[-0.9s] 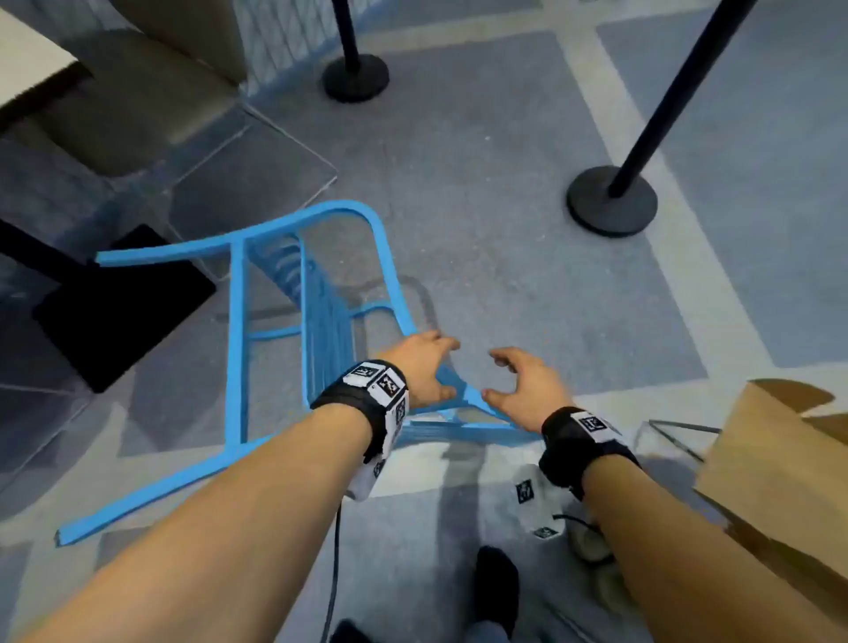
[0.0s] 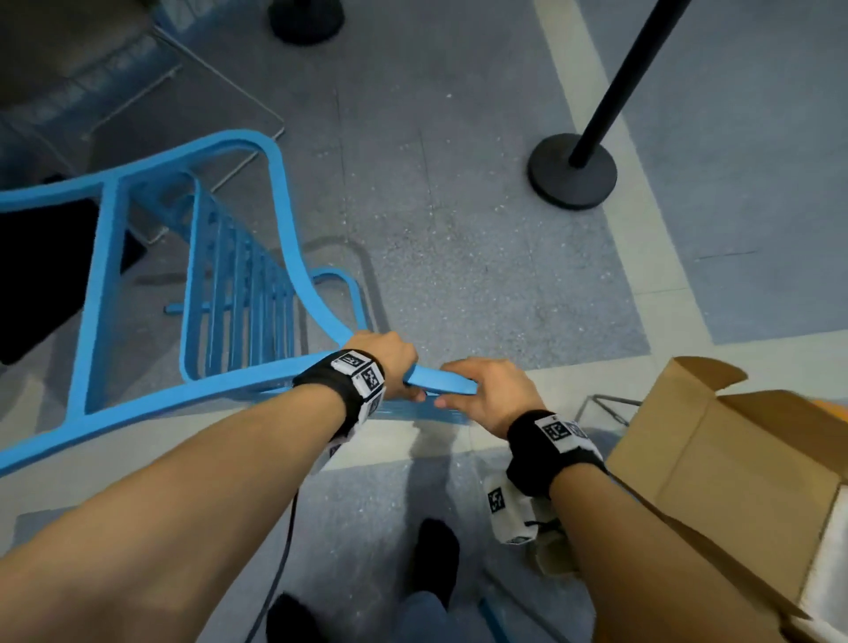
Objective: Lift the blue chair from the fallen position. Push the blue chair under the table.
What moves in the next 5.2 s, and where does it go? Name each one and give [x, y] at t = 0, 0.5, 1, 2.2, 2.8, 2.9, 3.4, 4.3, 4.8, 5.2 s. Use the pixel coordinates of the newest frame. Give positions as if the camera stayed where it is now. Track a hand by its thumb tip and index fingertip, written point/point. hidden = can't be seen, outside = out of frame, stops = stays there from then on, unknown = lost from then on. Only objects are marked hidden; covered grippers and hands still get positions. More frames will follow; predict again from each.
blue slatted chair: [245, 312] outside outside outside outside outside outside outside outside outside
left hand: [424, 395]/[397, 373] [114, 366]/[61, 377] outside outside outside outside outside outside outside outside
right hand: [433, 401]/[435, 377] [30, 395]/[97, 307] outside outside outside outside outside outside outside outside

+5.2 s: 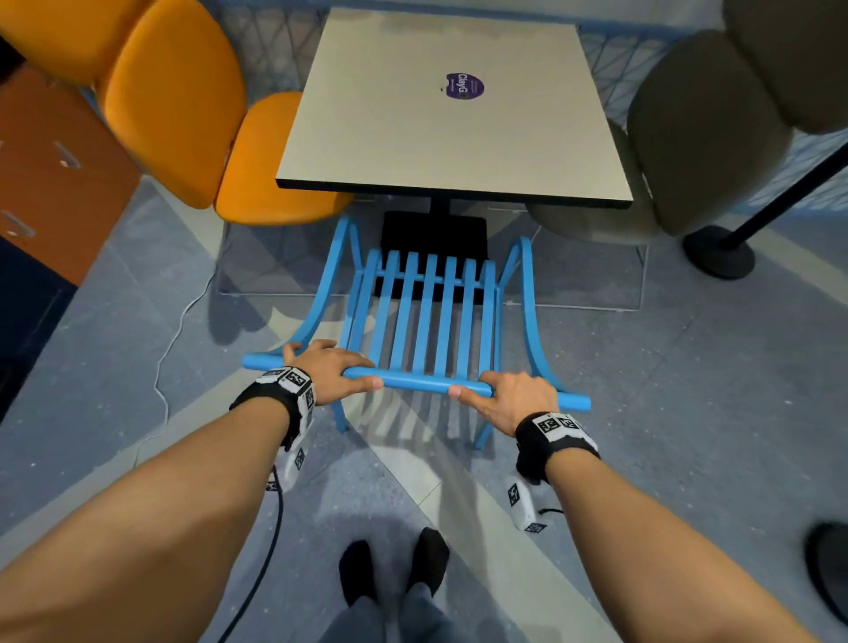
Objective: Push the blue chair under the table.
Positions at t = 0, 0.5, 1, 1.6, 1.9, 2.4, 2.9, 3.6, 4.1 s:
blue slatted chair: [421, 331] [413, 347] [417, 353] [471, 380] [479, 376] [466, 339] [460, 325] [456, 318] [448, 323]
left hand: [383, 376]/[372, 368] [369, 396]/[350, 372] [377, 403]/[346, 394] [434, 440]/[393, 437] [429, 427]/[385, 436] [415, 376]/[393, 380] [418, 357]/[393, 364] [416, 345]/[393, 349] [407, 355]/[385, 359]
right hand: [453, 391]/[484, 387] [445, 413]/[478, 430] [472, 420]/[505, 443] [540, 440]/[560, 444] [540, 428]/[565, 441] [527, 384]/[542, 394] [521, 367]/[537, 372] [517, 353]/[527, 365] [505, 363]/[515, 367]

